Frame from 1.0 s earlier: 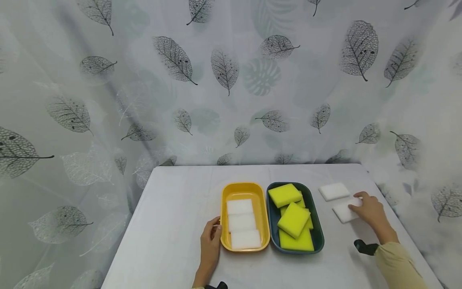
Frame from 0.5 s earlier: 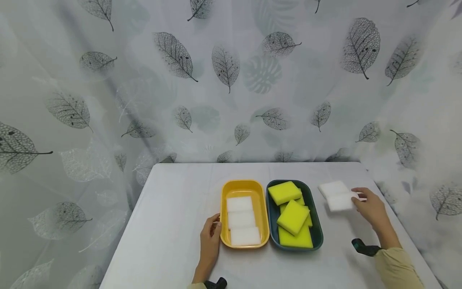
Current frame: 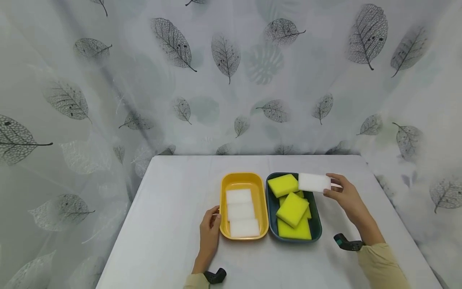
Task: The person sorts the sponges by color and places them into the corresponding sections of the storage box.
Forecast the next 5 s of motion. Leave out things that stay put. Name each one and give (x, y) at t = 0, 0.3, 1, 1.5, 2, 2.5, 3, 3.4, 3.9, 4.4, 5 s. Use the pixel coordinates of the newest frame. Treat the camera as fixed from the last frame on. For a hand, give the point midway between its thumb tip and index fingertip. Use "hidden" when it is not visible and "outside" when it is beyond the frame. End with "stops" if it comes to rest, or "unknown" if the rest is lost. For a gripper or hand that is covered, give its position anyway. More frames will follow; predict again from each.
white sponge: (315, 183) (298, 183) (281, 185) (270, 191) (264, 195) (256, 201) (244, 210) (242, 214) stops
right hand: (328, 182) (312, 184) (294, 189) (284, 194) (277, 197) (267, 202) (257, 209) (253, 213) (252, 215) (251, 216) (263, 204)

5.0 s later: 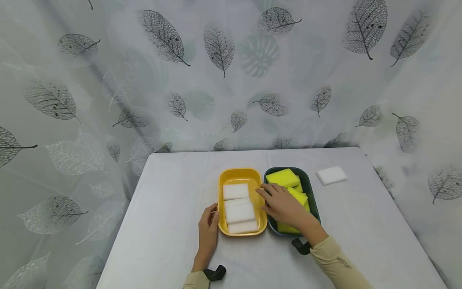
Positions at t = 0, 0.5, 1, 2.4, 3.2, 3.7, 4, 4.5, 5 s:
white sponge: (331, 175) (331, 175) (331, 175) (331, 176) (325, 170) (304, 166) (290, 170) (267, 178) (246, 191)
right hand: (261, 200) (289, 185) (309, 177) (334, 177) (327, 172) (306, 167) (292, 171) (270, 179) (250, 196)

